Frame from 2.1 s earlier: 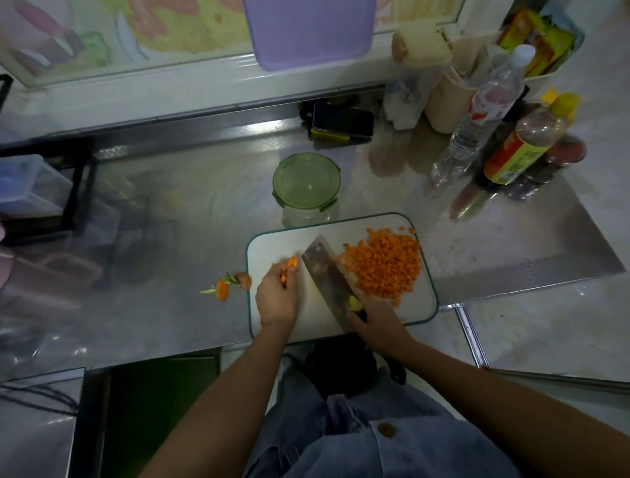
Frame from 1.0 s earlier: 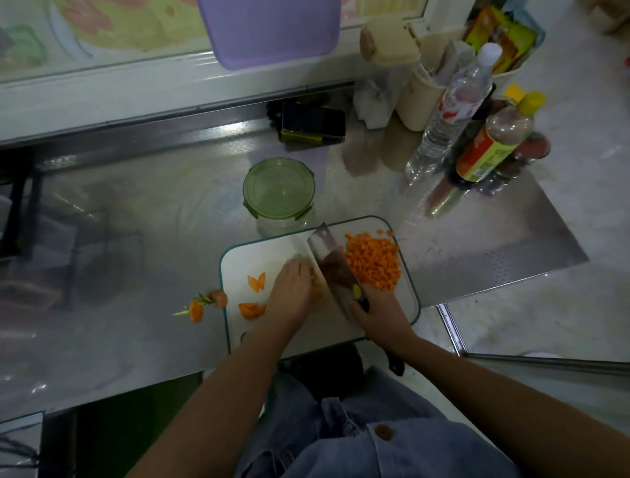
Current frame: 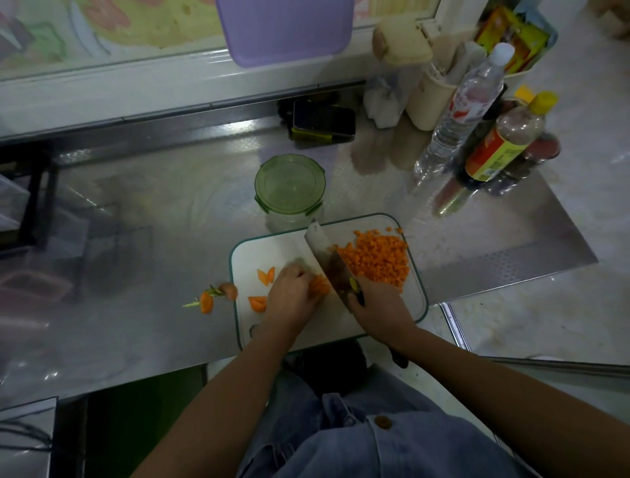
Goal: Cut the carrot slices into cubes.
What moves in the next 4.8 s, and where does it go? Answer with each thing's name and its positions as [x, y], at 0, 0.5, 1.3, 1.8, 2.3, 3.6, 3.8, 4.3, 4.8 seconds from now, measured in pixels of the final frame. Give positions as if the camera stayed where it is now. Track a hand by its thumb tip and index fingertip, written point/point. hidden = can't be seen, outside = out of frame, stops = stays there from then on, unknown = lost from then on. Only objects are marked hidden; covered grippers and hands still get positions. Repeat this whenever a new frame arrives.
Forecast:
cleaver with black handle: [331, 264] [323, 271] [317, 266] [320, 262] [313, 266] [309, 267] [316, 265] [306, 271] [309, 266]
bunch of carrot strips: [318, 286] [319, 285] [316, 286] [317, 287] [312, 290] [308, 291] [311, 292] [308, 298] hidden
left hand: [321, 288]/[313, 280] [309, 288]/[316, 282] [310, 284]/[313, 278] [313, 286]/[312, 280] [311, 287]/[313, 283] [307, 288]/[311, 285] [307, 288]/[304, 285] [304, 296]/[297, 284] [303, 297]/[296, 282]
right hand: [350, 291]/[354, 293] [343, 302]/[345, 300] [338, 295]/[341, 296] [336, 288]/[339, 287] [333, 296]/[336, 297] [325, 295]/[328, 296] [330, 290]/[335, 290] [325, 296]/[328, 295] [327, 292]/[328, 282]

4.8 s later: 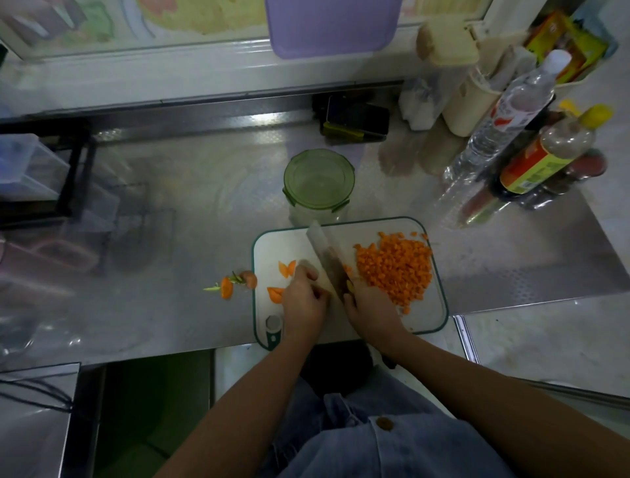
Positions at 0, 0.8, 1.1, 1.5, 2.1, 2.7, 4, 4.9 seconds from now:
cleaver with black handle: [331, 263] [359, 260] [347, 274] [347, 261] [327, 270] [322, 271] [324, 263] [325, 263]
left hand: [322, 294]/[316, 278] [299, 286]/[301, 280] [298, 287]/[301, 284] [323, 259]/[332, 277] [319, 266]/[329, 286] [306, 263]/[315, 280] [274, 299]/[272, 291] [281, 301]/[270, 299]
right hand: [346, 290]/[347, 281] [371, 293]/[376, 303] [360, 300]/[368, 310] [360, 299]/[365, 291] [350, 297]/[342, 271] [358, 292]/[351, 264] [339, 287]/[346, 297] [339, 287]/[346, 296]

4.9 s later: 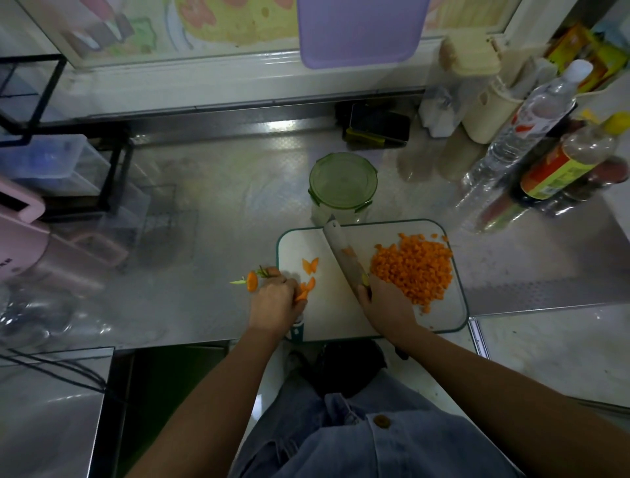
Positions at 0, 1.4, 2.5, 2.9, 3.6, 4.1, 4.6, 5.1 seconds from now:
cleaver with black handle: [348, 260] [367, 274] [360, 280] [356, 283] [364, 268] [385, 264] [372, 272] [359, 270]
carrot slice: [300, 294] [360, 302] [364, 302] [364, 300] stops
left hand: [304, 296]/[294, 293] [360, 305]/[352, 290] [361, 296]/[361, 312] [358, 299]/[354, 304] [359, 295]/[354, 304] [354, 305]/[363, 283] [364, 291]/[355, 290] [361, 293]/[357, 292]
right hand: [362, 283]/[368, 293] [386, 299]/[392, 306] [381, 305]/[384, 302] [382, 307]/[382, 304] [384, 297]/[386, 294] [400, 294]/[405, 304] [389, 301]/[395, 310] [379, 300]/[381, 299]

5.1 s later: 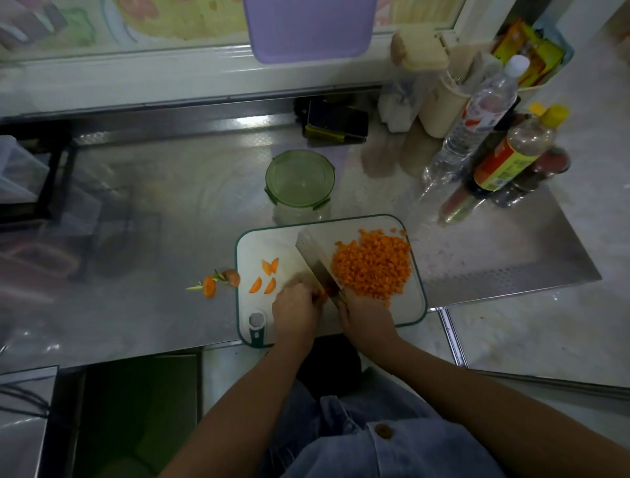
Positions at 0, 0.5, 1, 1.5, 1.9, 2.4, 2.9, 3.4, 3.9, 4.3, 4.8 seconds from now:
cleaver with black handle: [319, 268] [319, 269] [313, 264] [313, 271] [328, 262] [320, 270] [309, 259] [313, 261] [313, 261] [313, 260] [323, 260]
pair of carrot slices: [263, 286] [263, 286] [263, 286] [263, 286] [263, 286] [263, 286] [264, 285] [267, 285] [261, 283] [266, 272] [304, 293]
left hand: [322, 291]/[318, 291] [313, 294]/[318, 293] [311, 294]/[312, 293] [309, 291]/[310, 294] [315, 290]/[314, 291] [299, 285]/[296, 290] [255, 285]/[249, 288] [256, 286]/[253, 291] [271, 275]/[267, 287] [276, 276]/[266, 284] [304, 289]/[300, 281]
right hand: [339, 298]/[341, 296] [337, 300]/[342, 302] [331, 294]/[335, 298] [332, 302]/[335, 303] [342, 293]/[346, 297] [337, 298]/[343, 306] [319, 284]/[321, 294] [326, 286]/[321, 292] [324, 286]/[316, 288] [319, 282]/[313, 280] [333, 286]/[337, 291]

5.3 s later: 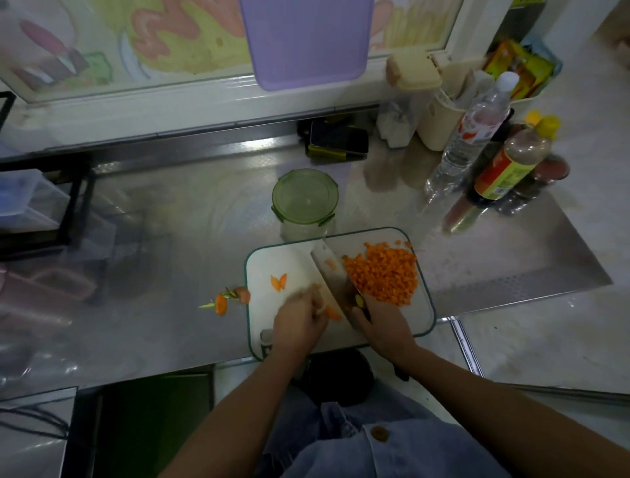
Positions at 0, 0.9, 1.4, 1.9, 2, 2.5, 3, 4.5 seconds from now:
cleaver with black handle: [337, 282] [327, 291] [322, 291] [340, 279] [344, 279] [348, 280] [333, 284] [336, 279]
left hand: [324, 308]/[320, 302] [331, 311]/[330, 321] [331, 310]/[328, 317] [332, 308]/[329, 320] [326, 309]/[322, 309] [340, 302]/[331, 302] stops
right hand: [353, 305]/[359, 308] [354, 316]/[354, 311] [349, 320]/[353, 322] [358, 304]/[364, 308] [361, 305]/[366, 308] [365, 305]/[371, 311] [360, 312]/[359, 312] [354, 307]/[359, 309]

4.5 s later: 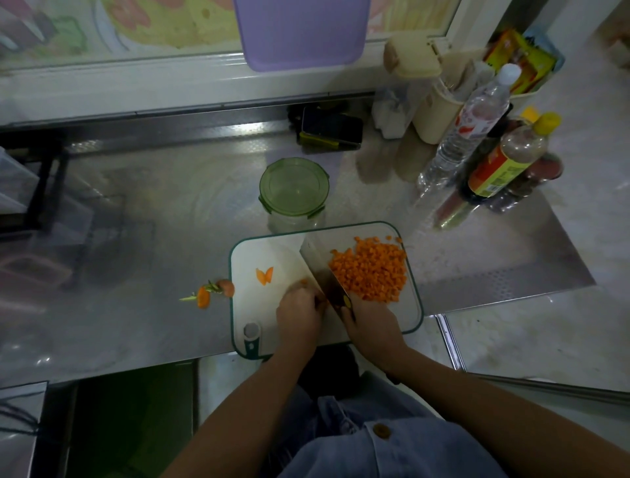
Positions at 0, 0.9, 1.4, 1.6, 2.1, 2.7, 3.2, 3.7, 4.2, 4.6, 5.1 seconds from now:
cleaver with black handle: [324, 274] [316, 275] [319, 269] [304, 270] [306, 271] [306, 272] [306, 272] [305, 272] [305, 273] [305, 271] [312, 275]
pair of small carrot slices: [265, 276] [265, 276] [265, 275] [266, 276] [266, 279] [272, 269] [273, 269] [267, 273] [269, 275] [277, 279] [301, 293]
left hand: [323, 295]/[322, 296] [299, 293]/[298, 296] [267, 292]/[262, 278] [257, 285]/[256, 262] [257, 282]/[261, 280] [263, 264]/[264, 258] [268, 266]/[271, 265] [270, 268]/[265, 282] [267, 272]/[263, 275] [280, 273]/[273, 284] [307, 297]/[303, 305]
right hand: [342, 304]/[346, 305] [330, 302]/[336, 308] [329, 296]/[330, 306] [314, 299]/[316, 312] [316, 299]/[319, 316] [315, 298]/[321, 310] [315, 298]/[321, 310] [315, 298]/[314, 307] [315, 299]/[317, 310] [314, 298]/[316, 310] [328, 299]/[332, 298]

